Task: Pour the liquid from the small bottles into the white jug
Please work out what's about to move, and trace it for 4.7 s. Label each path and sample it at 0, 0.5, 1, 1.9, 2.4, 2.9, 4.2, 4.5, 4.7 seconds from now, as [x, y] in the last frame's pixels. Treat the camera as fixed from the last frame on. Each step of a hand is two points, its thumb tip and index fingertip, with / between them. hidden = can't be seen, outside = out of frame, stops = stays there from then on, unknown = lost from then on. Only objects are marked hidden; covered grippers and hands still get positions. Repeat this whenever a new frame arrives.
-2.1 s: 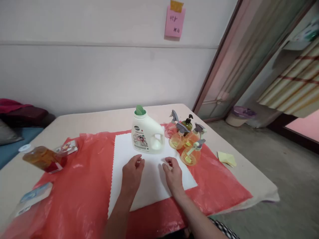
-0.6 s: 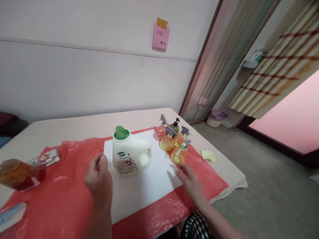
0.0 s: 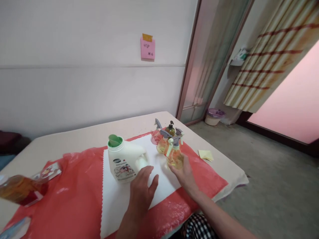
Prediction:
ribbed yellow bottle: [175, 159] [118, 183] [111, 195] [130, 170] [143, 141] hidden [148, 140] [148, 154] [148, 158]
grey and pale green spray head: [174, 143] [69, 166] [24, 200] outside outside outside outside [5, 218] [19, 210]
left hand: [156, 176]/[154, 166] [99, 166]/[105, 160] [80, 165]/[90, 167] outside/[20, 191] outside/[44, 182] [15, 186]/[49, 179] [12, 193]/[46, 184] [31, 186]/[63, 177] [43, 179]/[71, 174]
right hand: [170, 163]/[178, 152] [128, 169]/[121, 164] [124, 171]/[111, 183] [144, 175]/[140, 154] [149, 139]/[151, 131] unknown

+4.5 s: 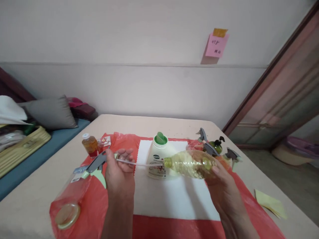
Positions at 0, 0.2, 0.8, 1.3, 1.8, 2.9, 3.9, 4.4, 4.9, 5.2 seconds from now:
ribbed yellow bottle: [192, 165] [191, 169] [173, 179] [168, 181] [159, 186] [151, 196] [138, 147] stops
grey and pale green spray head: [97, 165] [104, 164] [134, 163] [133, 165] [120, 164] [121, 162] [134, 138] [131, 140] stops
ribbed yellow bottle: [224, 163] [224, 163] [224, 163] [224, 163] [224, 163] [224, 163] [224, 163] [224, 163] [226, 178] [217, 188]
grey and pale green spray head: [233, 156] [233, 156] [233, 156] [233, 156] [233, 156] [233, 156] [233, 156] [233, 156] [236, 160] [224, 158]
left hand: [107, 149]/[123, 152] [114, 148]/[127, 152] [140, 150]/[153, 153] [146, 154]/[152, 157] [140, 156]/[148, 157] [140, 164]/[149, 159] [140, 142]/[137, 140] unknown
right hand: [211, 164]/[202, 152] [210, 169]/[202, 157] [185, 194]/[192, 173] [186, 185]/[176, 175] [173, 195]/[166, 176] [166, 202]/[153, 188] [260, 170]/[261, 170] [247, 172]/[250, 166] [242, 161]/[237, 167] [237, 170]/[229, 176]

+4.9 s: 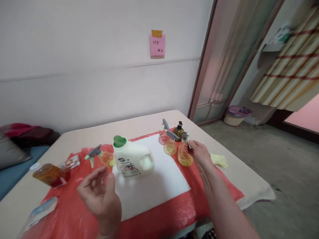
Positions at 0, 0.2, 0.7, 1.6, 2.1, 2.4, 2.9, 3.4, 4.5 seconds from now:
ribbed yellow bottle: [185, 155] [174, 167] [138, 176] [132, 181] [129, 184] [127, 182] [135, 178] [149, 142] [128, 123]
grey and pale green spray head: [186, 139] [172, 141] [94, 162] [86, 172] [79, 176] [74, 179] [22, 205] [20, 204] [44, 188]
left hand: [114, 171]/[101, 172] [148, 179]/[143, 168] [129, 176]/[119, 159] [95, 167]/[108, 165] [89, 169]/[101, 167] [85, 170]/[98, 167] [36, 188]/[63, 175] [33, 187]/[59, 174] [54, 176]/[71, 170]
right hand: [186, 139]/[186, 144] [174, 149]/[174, 155] [159, 159]/[153, 163] [132, 196]/[135, 175] [139, 175]/[127, 185] [132, 200]/[136, 173] [144, 181]/[141, 167] [151, 144]/[151, 136] [113, 118]/[118, 108]

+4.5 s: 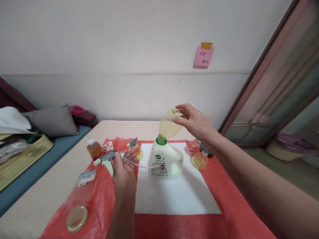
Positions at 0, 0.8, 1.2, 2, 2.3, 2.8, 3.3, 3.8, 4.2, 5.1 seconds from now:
ribbed yellow bottle: [171, 124] [188, 156] [186, 169] [185, 171] [175, 172] [173, 175] [167, 175] [164, 176] [166, 179] [162, 182]
grey and pale green spray head: [107, 158] [110, 158] [115, 157] [126, 157] [140, 158] [144, 159] [139, 159] [137, 157] [140, 156] [137, 155]
left hand: [117, 152]/[125, 151] [120, 152]/[129, 151] [124, 152]/[133, 152] [135, 153]/[143, 153] [147, 155]/[155, 156] [153, 156]/[160, 158] [149, 156]/[154, 158] [148, 155]/[152, 157] [150, 155]/[154, 157] [147, 156]/[152, 159]
right hand: [172, 118]/[175, 109] [204, 153]/[199, 151] [203, 163]/[196, 161] [203, 167]/[195, 164] [196, 173]/[187, 165] [193, 178]/[187, 173] [186, 182]/[179, 173] [185, 182]/[181, 172] [187, 177]/[177, 176] [178, 187]/[170, 181]

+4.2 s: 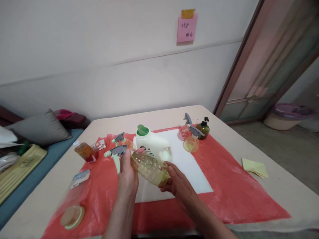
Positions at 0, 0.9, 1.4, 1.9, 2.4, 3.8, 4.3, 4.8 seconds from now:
ribbed yellow bottle: [151, 169] [147, 173] [151, 177] [150, 179] [114, 163] [128, 159] stops
grey and pale green spray head: [117, 152] [112, 152] [118, 150] [124, 147] [93, 151] [120, 149] stops
smooth pale yellow bottle: [191, 143] [191, 143] [191, 143] [191, 143] [191, 143] [189, 145] [193, 148] [164, 165]
long grey spray head: [196, 131] [196, 131] [196, 131] [196, 131] [196, 131] [196, 131] [204, 127] [143, 141]
left hand: [128, 149]/[134, 150] [124, 150]/[132, 153] [129, 149]/[136, 153] [135, 150]/[138, 154] [105, 149]/[103, 149] [121, 151]/[103, 152] [163, 168]/[161, 156] [171, 172]/[156, 149]
right hand: [167, 165]/[162, 164] [161, 175]/[155, 170] [166, 169]/[147, 185] [151, 198]/[153, 175] [166, 166]/[164, 164] [188, 140]/[189, 135] [200, 139]/[196, 130] unknown

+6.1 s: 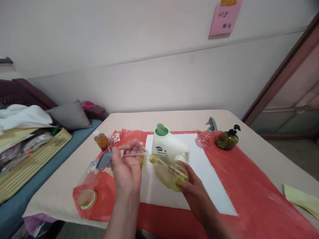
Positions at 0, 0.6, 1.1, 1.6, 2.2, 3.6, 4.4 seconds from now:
smooth pale yellow bottle: [170, 173] [185, 135] [173, 119] [158, 112] [186, 140] [171, 173] [167, 177]
long grey spray head: [106, 160] [108, 155] [107, 155] [105, 155] [109, 155] [135, 157] [136, 154]
left hand: [113, 146]/[126, 150] [120, 144]/[130, 150] [124, 143]/[132, 150] [121, 143]/[130, 150] [122, 143]/[132, 149] [145, 148]/[158, 151] [149, 149]/[156, 154]
right hand: [182, 181]/[177, 162] [193, 138]/[199, 126] [176, 116]/[181, 101] [158, 114]/[160, 97] [196, 138]/[197, 129] [176, 186]/[186, 164] [173, 182]/[175, 173]

